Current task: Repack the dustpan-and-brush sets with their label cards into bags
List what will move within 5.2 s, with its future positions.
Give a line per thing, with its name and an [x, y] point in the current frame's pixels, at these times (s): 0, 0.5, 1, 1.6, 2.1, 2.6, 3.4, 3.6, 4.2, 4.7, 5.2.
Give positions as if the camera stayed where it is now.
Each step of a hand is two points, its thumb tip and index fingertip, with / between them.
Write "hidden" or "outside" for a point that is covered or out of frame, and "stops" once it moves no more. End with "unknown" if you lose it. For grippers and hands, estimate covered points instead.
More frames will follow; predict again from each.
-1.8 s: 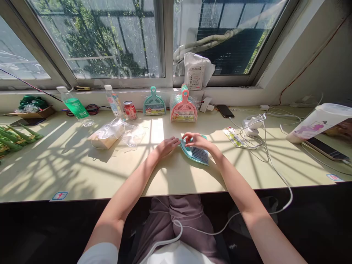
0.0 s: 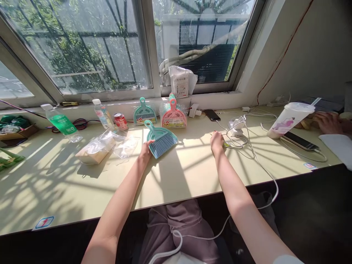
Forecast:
teal dustpan: [169, 142] [166, 139] [163, 136] [167, 135] [172, 136] [167, 143] [167, 142] [168, 139] [169, 134] [171, 134] [173, 134]
small teal brush: [171, 145] [167, 142] [162, 138] [166, 137] [171, 136] [166, 143] [166, 142] [167, 139] [169, 134] [171, 135] [173, 136]
yellow label card: [195, 142] [165, 144] [165, 140] [170, 138] [175, 138] [170, 144] [170, 144] [169, 142] [171, 140] [173, 142] [175, 142]
clear plastic bag: [125, 147] [125, 147] [125, 147] [125, 147] [126, 143] [131, 143] [156, 133] [159, 130] [166, 129] [170, 131] [172, 133]

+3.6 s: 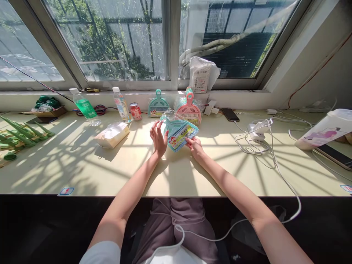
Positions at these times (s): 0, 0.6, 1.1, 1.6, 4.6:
teal dustpan: [180, 133] [182, 128] [184, 129] [186, 129] [180, 132]
small teal brush: [179, 133] [182, 129] [184, 130] [186, 131] [180, 132]
clear plastic bag: [173, 123] [181, 123] [184, 126] [187, 128] [181, 134]
left hand: [167, 130]/[164, 122] [179, 134]/[180, 128] [181, 137]/[179, 127] [184, 138]/[182, 126] [175, 137]/[175, 137]
right hand: [182, 137]/[188, 135] [185, 134]/[189, 134] [192, 132]/[196, 132] [198, 131]/[199, 135] [191, 131]/[189, 130]

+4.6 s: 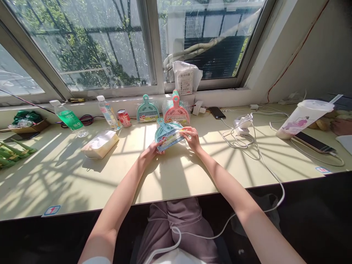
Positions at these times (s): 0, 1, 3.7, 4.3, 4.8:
teal dustpan: [168, 135] [171, 128] [174, 114] stops
small teal brush: [168, 135] [171, 129] [174, 114] stops
yellow label card: [170, 140] [172, 136] [177, 123] stops
clear plastic bag: [169, 137] [172, 131] [173, 113] stops
teal dustpan: [147, 112] [147, 112] [136, 128] [161, 127] [159, 127]
small teal brush: [147, 113] [147, 113] [137, 129] [163, 128] [162, 128]
yellow label card: [147, 118] [147, 118] [132, 133] [164, 137] [164, 140]
clear plastic bag: [147, 111] [147, 111] [136, 129] [163, 128] [162, 128]
left hand: [165, 141]/[166, 141] [163, 136]/[161, 139] [130, 133]/[130, 132] [163, 136]/[161, 130] [161, 136]/[159, 129]
right hand: [180, 133]/[178, 133] [184, 136]/[183, 130] [188, 121]/[192, 114] [172, 135]/[172, 133] [175, 135]/[177, 135]

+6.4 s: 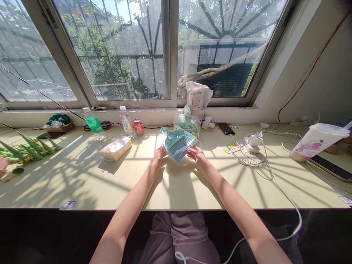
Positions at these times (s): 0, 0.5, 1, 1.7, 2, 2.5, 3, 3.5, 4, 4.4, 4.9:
teal dustpan: [179, 143] [187, 139] [178, 148] [178, 149] [170, 156] [171, 158] [181, 161] [193, 162] [193, 160] [184, 155] [175, 147]
small teal brush: [179, 144] [188, 140] [179, 149] [202, 149] [207, 159] [205, 159] [199, 153] [194, 165] [193, 163] [183, 156] [175, 149]
yellow label card: [233, 148] [233, 148] [233, 148] [233, 148] [233, 148] [233, 148] [233, 148] [233, 148] [233, 148] [233, 148] [221, 156]
clear plastic bag: [177, 147] [158, 149] [139, 151] stops
right hand: [186, 148]/[190, 146] [193, 145]/[199, 145] [192, 146]/[193, 142] [196, 138]/[197, 143] [205, 149]/[207, 150] [200, 154]/[203, 154] [196, 149]/[197, 149] [185, 157]/[186, 157] [185, 158]/[186, 158] [182, 147]/[182, 142] unknown

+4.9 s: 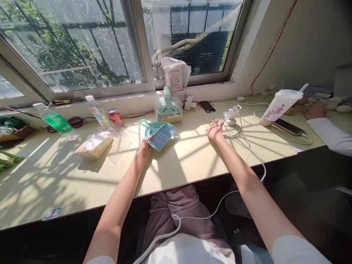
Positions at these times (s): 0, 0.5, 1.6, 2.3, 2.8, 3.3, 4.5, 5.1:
teal dustpan: [159, 134] [157, 133] [162, 136] [160, 135] [159, 130] [166, 127] [157, 139] [158, 135]
small teal brush: [159, 136] [159, 135] [162, 137] [160, 136] [159, 131] [166, 128] [158, 140] [158, 135]
yellow label card: [204, 133] [195, 141] [185, 150] [164, 139] [163, 134] [170, 129] [161, 140] [161, 137]
clear plastic bag: [123, 143] [123, 143] [123, 143] [123, 143] [123, 143] hidden [135, 136] [149, 130]
left hand: [154, 132]/[155, 132] [153, 132]/[153, 131] [158, 135]/[155, 130] [161, 137]/[157, 130] [155, 131]/[154, 127] unknown

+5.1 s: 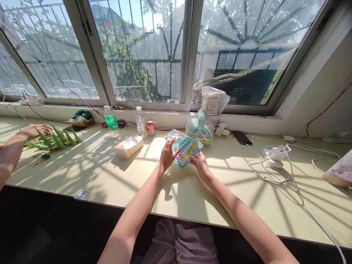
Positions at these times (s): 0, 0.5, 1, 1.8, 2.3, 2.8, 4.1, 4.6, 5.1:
teal dustpan: [186, 150] [190, 141] [195, 138] [193, 139] [186, 143] [193, 143] [189, 148] [194, 142] [190, 141]
small teal brush: [186, 150] [190, 142] [195, 140] [193, 140] [186, 144] [194, 144] [189, 148] [194, 144] [190, 142]
yellow label card: [189, 153] [192, 147] [198, 146] [197, 146] [189, 150] [196, 150] [190, 155] [194, 149] [190, 149]
clear plastic bag: [179, 142] [188, 136] [193, 136] [193, 140] [184, 146] [193, 145] [190, 152] [196, 144] [191, 144]
left hand: [179, 147]/[176, 136] [180, 141]/[183, 141] [191, 150]/[193, 144] [181, 141]/[188, 140] [174, 138]/[187, 141] [191, 152]/[186, 144] [185, 156]/[185, 152] [189, 151]/[187, 144] unknown
right hand: [187, 153]/[193, 149] [191, 150]/[197, 147] [196, 147]/[201, 146] [195, 147]/[198, 148] [189, 153]/[191, 150] [194, 150]/[197, 148] [198, 148]/[198, 147] [202, 150]/[205, 147] [202, 150]/[204, 146]

